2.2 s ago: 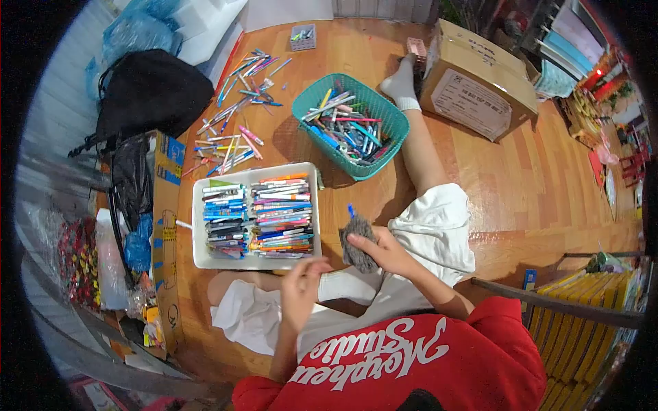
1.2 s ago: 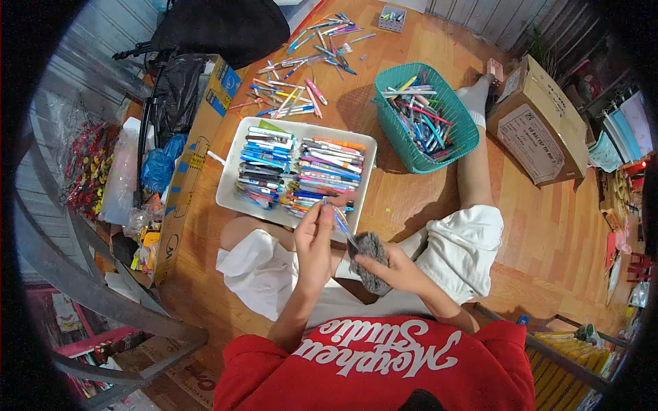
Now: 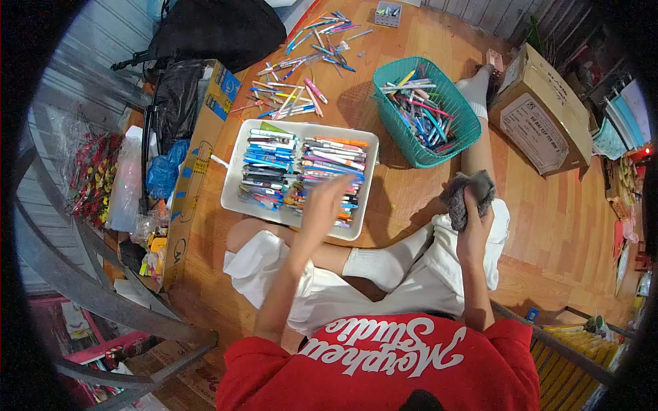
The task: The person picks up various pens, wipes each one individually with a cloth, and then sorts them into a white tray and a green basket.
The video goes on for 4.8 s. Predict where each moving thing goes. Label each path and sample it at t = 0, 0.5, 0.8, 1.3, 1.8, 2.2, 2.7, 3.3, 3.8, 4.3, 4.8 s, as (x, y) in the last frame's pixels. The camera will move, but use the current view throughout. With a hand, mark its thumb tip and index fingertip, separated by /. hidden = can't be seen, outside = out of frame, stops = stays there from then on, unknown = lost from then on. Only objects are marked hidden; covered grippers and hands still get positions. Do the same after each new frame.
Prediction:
gray fuzzy cloth: (467, 197) (482, 201) (431, 117) (445, 154) (416, 256) (404, 237) (498, 190) (496, 190) (398, 239) (365, 262) (373, 291)
clear pen with blue cap: (339, 183) (339, 154) hidden hidden hidden hidden hidden hidden hidden hidden hidden
teal and dark blue pen: hidden hidden hidden hidden (398, 233) (392, 253) (403, 234) (421, 231) (377, 226) (332, 221) (291, 216)
left hand: (345, 189)/(352, 177) (347, 156)/(348, 143) (312, 227)/(318, 217) (309, 244)/(314, 230) (381, 266)/(384, 239) (388, 267)/(393, 255) (391, 260)/(395, 269) (411, 255)/(413, 265) (355, 219)/(359, 222) (348, 230)/(355, 222) (274, 197)/(282, 187)
right hand: (468, 190)/(463, 183) (480, 197)/(478, 192) (430, 128)/(438, 121) (439, 166)/(443, 144) (410, 258)/(397, 242) (399, 231)/(388, 226) (498, 182)/(478, 170) (504, 178)/(483, 172) (394, 237)/(377, 227) (356, 262)/(352, 268) (364, 294)/(368, 297)

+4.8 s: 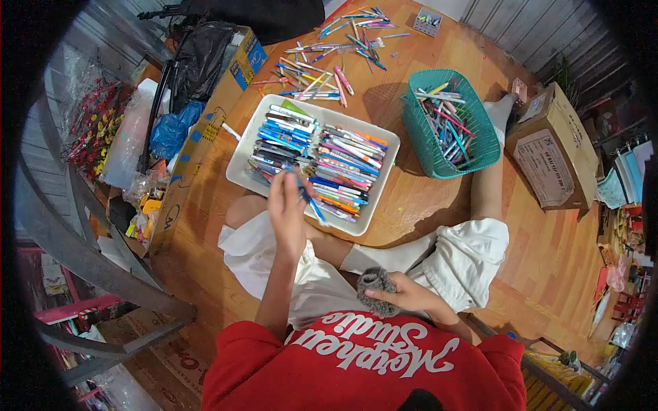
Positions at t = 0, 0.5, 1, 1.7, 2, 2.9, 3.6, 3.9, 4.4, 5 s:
gray fuzzy cloth: (377, 291) (420, 277) (468, 118) (450, 227) (469, 220) (411, 244) (371, 289) (402, 273) (475, 134) (499, 156)
teal and dark blue pen: (309, 201) (364, 150) hidden hidden hidden hidden hidden hidden hidden hidden
bright pink pen: (458, 125) (458, 125) (458, 125) (408, 236) (409, 204) (422, 217) (304, 179) (370, 142) stops
turquoise pen: (458, 142) (458, 142) (458, 142) (458, 142) (458, 142) (458, 142) (458, 142) (458, 142) (458, 142) (483, 142)
left hand: (296, 178)/(305, 169) (373, 160)/(377, 150) (315, 182)/(314, 169) (384, 221)/(390, 217) (383, 242)/(383, 244) (389, 263)/(388, 266) (297, 161)/(305, 153) (366, 153)/(384, 142) (355, 180)/(360, 167) (339, 189)/(343, 183)
right hand: (369, 292)/(370, 296) (416, 270)/(410, 275) (468, 127)/(472, 122) (452, 226)/(455, 215) (458, 214)/(462, 198) (408, 232)/(405, 233) (360, 293)/(365, 296) (391, 273)/(390, 283) (477, 143)/(480, 138) (487, 144)/(488, 139)

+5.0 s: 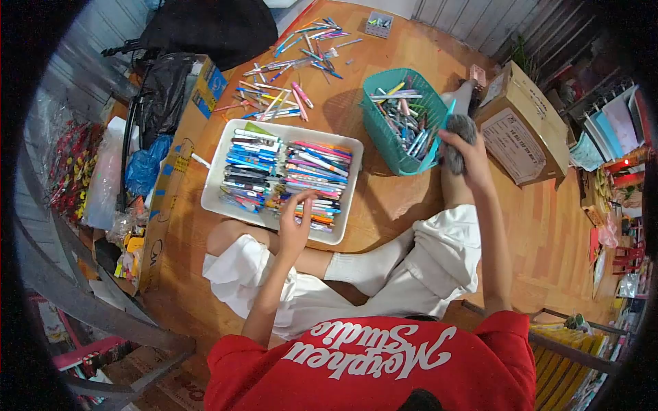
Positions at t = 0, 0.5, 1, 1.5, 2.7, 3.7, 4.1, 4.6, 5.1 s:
gray fuzzy cloth: (459, 142) (440, 221) (456, 222) (463, 229) (393, 226) (413, 209) (392, 221) (361, 264) (381, 254)
turquoise pen: (441, 132) (416, 211) (431, 212) (437, 219) (400, 212) (402, 223) (395, 209) (347, 240) (332, 228)
left hand: (309, 202)/(312, 196) (375, 248)/(376, 243) (365, 248)/(369, 249) (372, 255)/(377, 255) (376, 255)/(374, 250) (381, 257)/(377, 255) (372, 248)/(369, 247) (344, 228)/(352, 220) (320, 222)/(334, 216)
right hand: (444, 132)/(446, 128) (418, 211)/(423, 211) (445, 207)/(448, 210) (449, 213)/(454, 216) (383, 227)/(379, 203) (413, 195)/(397, 188) (386, 215)/(370, 209) (351, 266)/(343, 258) (373, 250)/(361, 252)

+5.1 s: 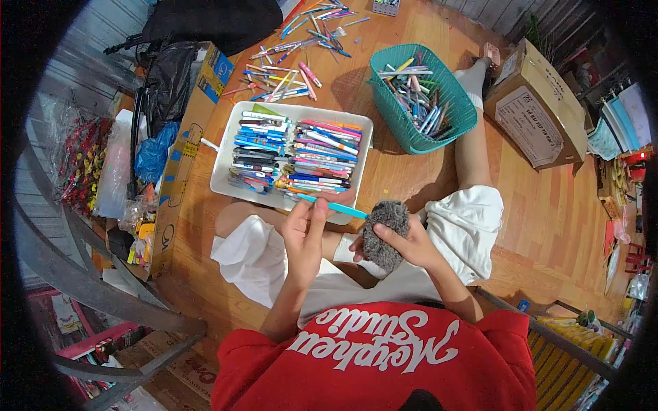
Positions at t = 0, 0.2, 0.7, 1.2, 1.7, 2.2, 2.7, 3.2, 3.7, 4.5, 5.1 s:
gray fuzzy cloth: (386, 234) (383, 244) (373, 245) (386, 215) (469, 176) (482, 192) (441, 93) (473, 103) (475, 179) (397, 209) (403, 213)
turquoise pen: (334, 207) (338, 214) (367, 222) (392, 202) (380, 209) (306, 144) hidden hidden hidden hidden hidden
peach pen: hidden hidden hidden hidden hidden hidden hidden (448, 104) (402, 190) (397, 196) (404, 207)
left hand: (320, 200)/(336, 193) (327, 208)/(341, 206) (348, 217)/(362, 209) (372, 241)/(376, 228) (352, 232)/(350, 231) (306, 149)/(307, 145) (328, 158)/(325, 140) (312, 151)/(308, 138) (367, 219)/(368, 222) (383, 240)/(384, 245) (379, 241)/(378, 241)
right hand: (377, 230)/(365, 232) (372, 241)/(367, 248) (361, 241)/(358, 243) (382, 200)/(366, 202) (488, 154)/(467, 149) (494, 173)/(478, 174) (441, 95)/(443, 89) (480, 105)/(475, 97) (478, 171)/(466, 145) (381, 214)/(379, 203) (408, 226)/(381, 197)

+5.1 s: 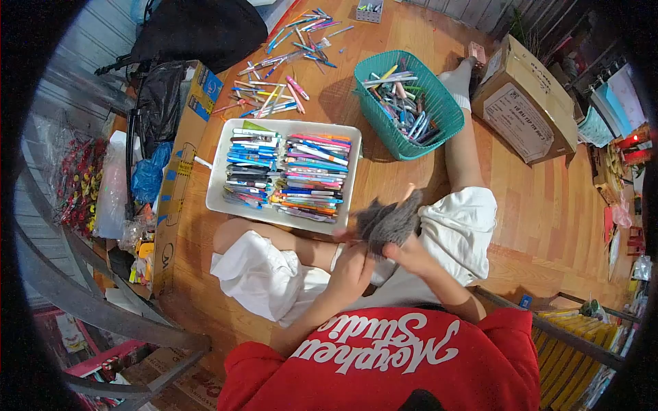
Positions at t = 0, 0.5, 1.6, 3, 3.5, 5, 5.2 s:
gray fuzzy cloth: (390, 223) (378, 244) (376, 253) (422, 89) (430, 100) (370, 244) (359, 275)
peach pen: (393, 216) hidden (274, 192) hidden hidden hidden hidden
white patterned pen: hidden hidden hidden hidden hidden (368, 222) (345, 253)
left hand: (371, 251)/(370, 250) (331, 239)/(333, 218) (274, 180)/(275, 173) (320, 170)/(308, 146) (306, 170)/(294, 153) (333, 258)/(328, 244) (350, 256)/(350, 243)
right hand: (395, 235)/(369, 208) (364, 254)/(361, 247) (367, 269)/(378, 262) (420, 98)/(429, 92) (428, 114)/(433, 100) (358, 244)/(356, 250) (348, 276)/(359, 273)

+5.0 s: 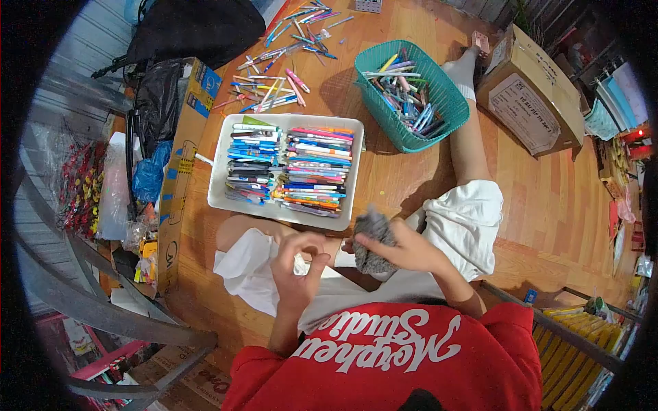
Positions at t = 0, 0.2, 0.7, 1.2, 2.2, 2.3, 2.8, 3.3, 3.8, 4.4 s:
gray fuzzy cloth: (373, 242) (362, 273) (380, 266) (378, 261) (368, 248) (375, 246) (398, 223) (367, 276) (358, 255) (371, 266)
white patterned pen: (371, 219) (348, 251) (369, 259) (344, 239) (338, 229) (321, 223) (413, 203) (360, 237) (323, 221) (279, 197)
left hand: (335, 257)/(330, 242) (353, 255)/(352, 242) (366, 266)/(369, 251) (333, 242)/(331, 229) (325, 227)/(325, 218) (283, 217)/(284, 208) (382, 252)/(381, 239) (357, 243)/(365, 232) (327, 219)/(329, 218) (257, 188)/(265, 176)
right hand: (360, 243)/(359, 247) (350, 274)/(362, 271) (371, 278)/(379, 271) (372, 269)/(377, 260) (367, 257)/(371, 242) (376, 256)/(378, 241) (389, 212)/(374, 194) (350, 276)/(345, 243) (350, 261)/(350, 247) (369, 271)/(364, 260)

